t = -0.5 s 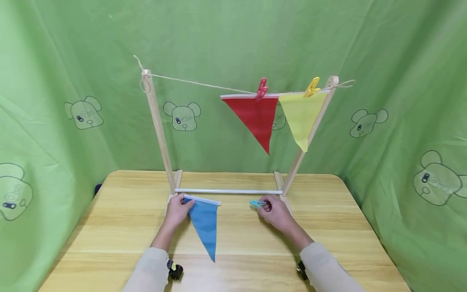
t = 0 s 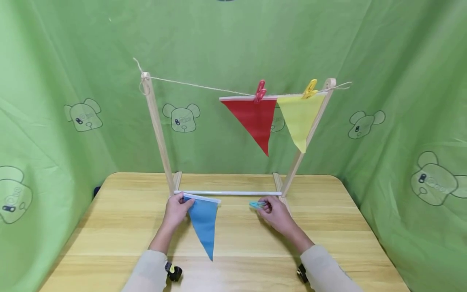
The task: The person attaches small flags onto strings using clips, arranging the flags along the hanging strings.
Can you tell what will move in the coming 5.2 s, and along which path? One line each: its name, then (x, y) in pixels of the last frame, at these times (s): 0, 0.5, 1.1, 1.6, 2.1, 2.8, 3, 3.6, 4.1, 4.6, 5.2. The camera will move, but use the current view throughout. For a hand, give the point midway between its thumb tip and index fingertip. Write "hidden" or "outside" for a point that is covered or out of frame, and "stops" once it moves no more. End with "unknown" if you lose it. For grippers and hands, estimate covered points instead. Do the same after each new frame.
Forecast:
blue triangular flag: (205, 220) (206, 217) (207, 212) (206, 205) (206, 198) (206, 186) (206, 184) (205, 176) (204, 168) (199, 158) (192, 150)
light blue clothespin: (258, 204) (258, 203) (259, 195) (259, 184) (260, 176) (259, 166) (258, 162) (255, 152) (254, 144) (253, 132) (250, 118)
left hand: (205, 200) (206, 198) (207, 193) (205, 189) (205, 181) (206, 171) (205, 168) (203, 159) (200, 150) (195, 139) (187, 128)
right hand: (269, 206) (270, 204) (272, 196) (273, 186) (274, 177) (274, 166) (273, 163) (271, 153) (269, 144) (269, 132) (268, 119)

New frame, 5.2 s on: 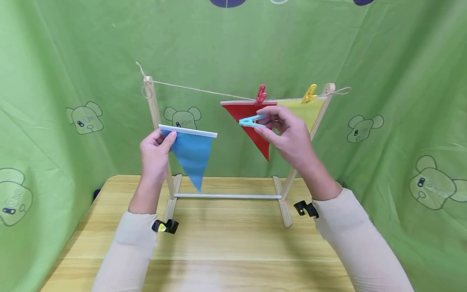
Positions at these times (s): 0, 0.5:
light blue clothespin: (251, 122) (253, 112)
right hand: (268, 122) (270, 112)

